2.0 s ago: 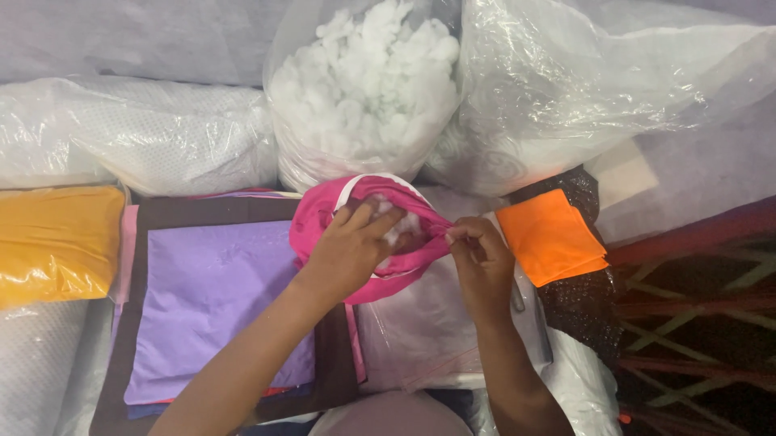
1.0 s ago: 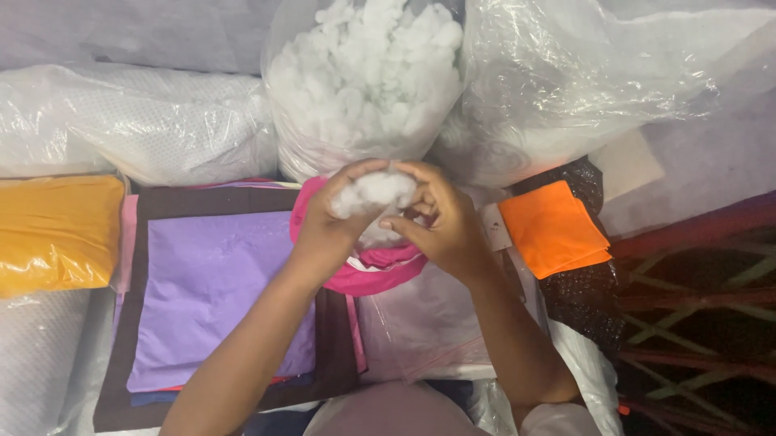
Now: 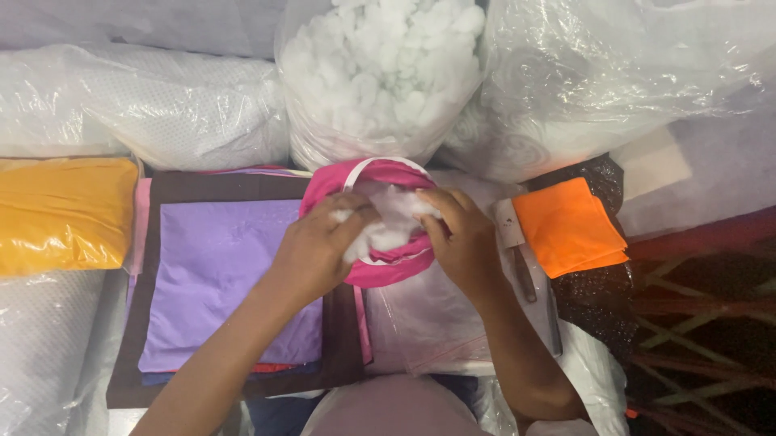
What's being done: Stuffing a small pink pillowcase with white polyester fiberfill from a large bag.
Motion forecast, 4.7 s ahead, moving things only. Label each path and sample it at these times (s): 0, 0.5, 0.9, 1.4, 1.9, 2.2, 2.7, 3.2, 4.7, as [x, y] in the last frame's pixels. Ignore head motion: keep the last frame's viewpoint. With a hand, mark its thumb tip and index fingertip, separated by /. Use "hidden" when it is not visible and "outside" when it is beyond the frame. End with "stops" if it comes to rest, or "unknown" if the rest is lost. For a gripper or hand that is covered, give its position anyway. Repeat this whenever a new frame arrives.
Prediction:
clump of white fiberfill: [386, 223] [368, 231] [361, 219] [363, 218] [363, 213] [351, 218] [373, 216] [341, 219] [355, 211]
left hand: [357, 239]/[377, 215] [338, 259]/[356, 235] [332, 232]/[338, 201] [336, 233]/[347, 196] [321, 210]/[318, 189] [350, 219]/[350, 204] [345, 213]/[341, 203] [316, 233]/[322, 200] [315, 203]/[330, 183]
right hand: [421, 211]/[418, 193] [401, 223]/[400, 219] [378, 250]/[380, 240] [375, 236]/[378, 208] [417, 209]/[415, 196] [360, 222]/[360, 202] [411, 200]/[408, 201] [364, 228]/[355, 210] [395, 233]/[391, 216]

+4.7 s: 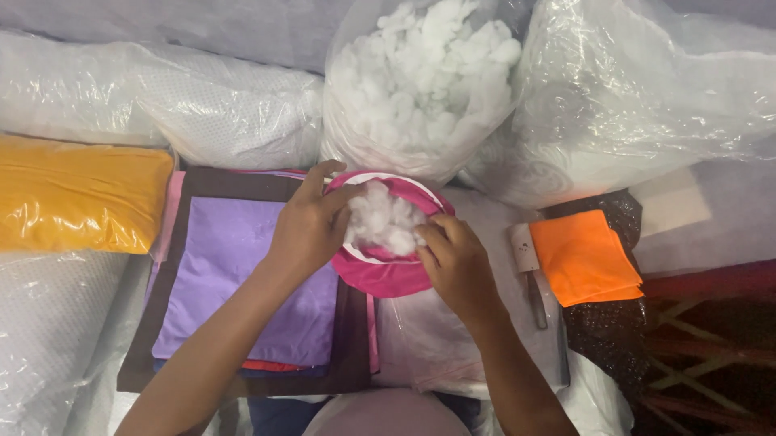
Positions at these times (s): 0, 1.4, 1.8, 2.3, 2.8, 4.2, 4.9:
small pink pillowcase with white zipper: [388, 235] [392, 233] [396, 232] [402, 232] [409, 229] [402, 232] [408, 228]
clump of white fiberfill: [383, 220] [404, 221] [409, 217] [421, 218] [424, 215] hidden hidden
left hand: [346, 210]/[363, 192] [397, 270]/[403, 258] [402, 280]/[412, 257] [409, 261]/[413, 230] [417, 262]/[446, 245] [332, 193]/[336, 192] [348, 196]/[327, 169]
right hand: [419, 246]/[417, 229] [449, 242]/[450, 237] [462, 242]/[481, 228] [486, 232]/[470, 217] [470, 236]/[469, 205] [475, 217]/[464, 204] [484, 216]/[505, 190]

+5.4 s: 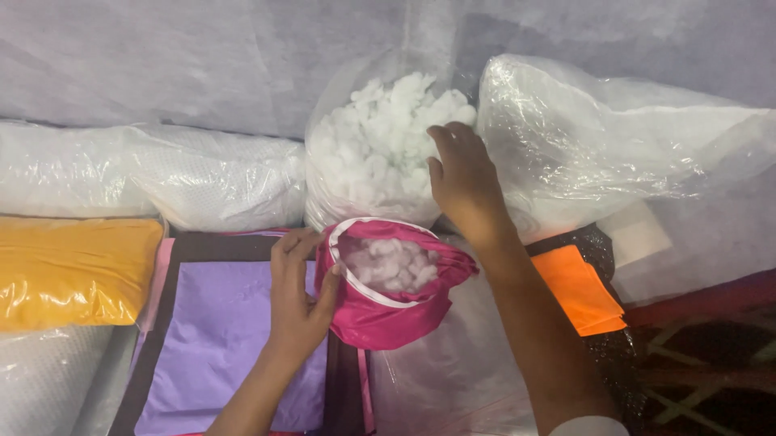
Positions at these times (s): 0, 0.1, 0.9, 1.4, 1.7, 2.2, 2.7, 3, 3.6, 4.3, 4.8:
clump of white fiberfill: hidden [452, 117] [385, 135] [397, 198] [390, 256] [366, 260] [359, 260] [375, 262] [398, 256] [407, 260] [405, 265]
left hand: [338, 267]/[325, 238] [334, 267]/[323, 238] [390, 177]/[366, 77] [389, 191]/[386, 192] [367, 258]/[370, 250] [354, 258]/[352, 223] [346, 249]/[342, 224] [351, 244]/[337, 226] [405, 321]/[398, 274] [397, 294]/[414, 271] [400, 302]/[413, 287]
right hand: [434, 160]/[431, 132] [439, 162]/[436, 137] [410, 136]/[396, 119] [418, 192]/[416, 183] [407, 242]/[404, 250] [382, 271]/[370, 260] [378, 274]/[355, 263] [419, 262]/[402, 261] [454, 248]/[442, 243] [453, 260]/[447, 235] [454, 266]/[446, 251]

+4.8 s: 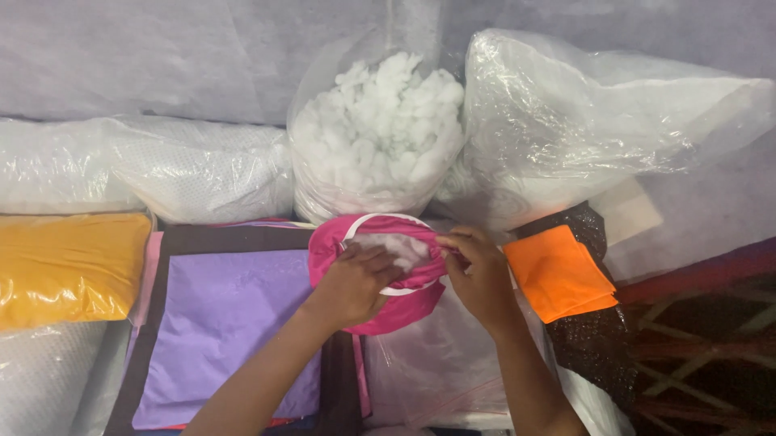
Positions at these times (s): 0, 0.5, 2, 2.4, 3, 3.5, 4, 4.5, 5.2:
clump of white fiberfill: hidden hidden [372, 150] [385, 161] [395, 236] [379, 247] [378, 250] [380, 257] [394, 260]
left hand: [392, 288]/[405, 272] [370, 293]/[406, 274] [349, 176]/[355, 128] [394, 151]/[395, 121] [376, 220]/[376, 208] [373, 258]/[350, 223] [359, 264]/[365, 242] [355, 257]/[367, 235] [379, 274]/[384, 244]
right hand: [445, 250]/[436, 235] [450, 249]/[453, 220] [392, 136]/[386, 129] [394, 138]/[394, 126] [427, 227]/[432, 221] [403, 253]/[401, 231] [405, 248]/[398, 245] [409, 250]/[399, 242] [438, 258]/[458, 237]

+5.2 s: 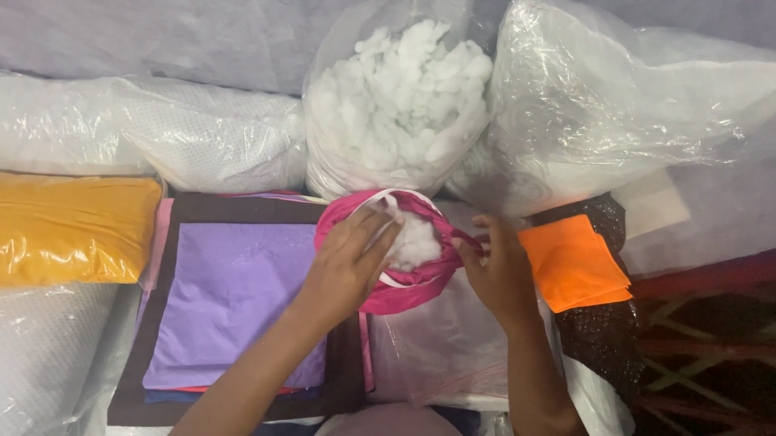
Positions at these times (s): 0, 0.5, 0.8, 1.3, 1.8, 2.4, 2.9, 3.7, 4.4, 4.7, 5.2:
small pink pillowcase with white zipper: [387, 251] [390, 249] [397, 252] [394, 250] [391, 252] [384, 254] [393, 251] [402, 256] [401, 252] [396, 257] [396, 260]
left hand: [393, 253]/[401, 223] [424, 313]/[420, 252] [406, 298]/[409, 254] [332, 207]/[329, 200] [317, 205]/[322, 204] [305, 204]/[311, 205] [337, 239]/[340, 234] [339, 224]/[345, 215] [368, 235]/[381, 223] [388, 249]/[395, 228] [399, 259]/[397, 252]
right hand: [454, 241]/[476, 220] [457, 247]/[453, 242] [477, 247]/[472, 242] [472, 240]/[474, 220] [458, 257]/[476, 220] [464, 253]/[471, 242] [445, 256]/[462, 249] [490, 247]/[503, 246] [434, 241]/[457, 234] [378, 262]/[392, 236] [405, 250]/[399, 240]

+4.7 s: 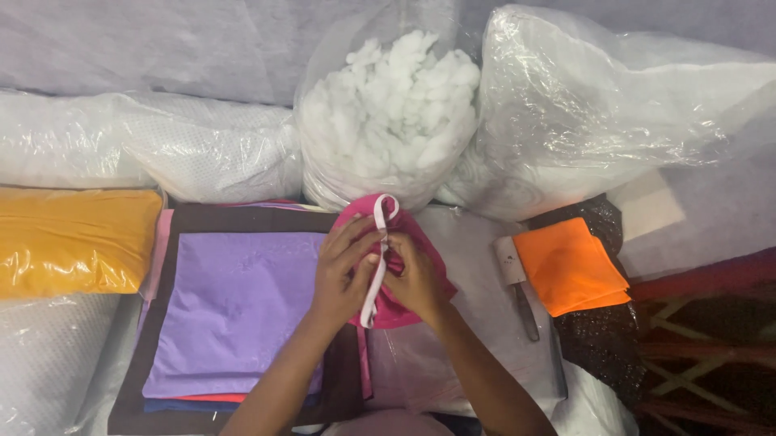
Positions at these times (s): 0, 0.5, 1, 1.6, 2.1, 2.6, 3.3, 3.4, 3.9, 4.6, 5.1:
left hand: [377, 253]/[385, 232] [392, 264]/[391, 256] [352, 246]/[365, 232] [365, 254]/[378, 230] [383, 259]/[386, 237] [357, 259]/[365, 233] [367, 254]/[353, 219] [372, 251]/[371, 222] [373, 263]/[370, 242] [343, 247]/[357, 222] [371, 254]/[372, 235]
right hand: [371, 267]/[384, 241] [397, 254]/[391, 245] [405, 248]/[394, 233] [377, 274]/[380, 256] [378, 266]/[373, 249] [393, 264]/[379, 246] [384, 265]/[385, 234] [382, 262]/[382, 248] [379, 271]/[381, 261] [422, 257]/[423, 249] [415, 260]/[405, 241]

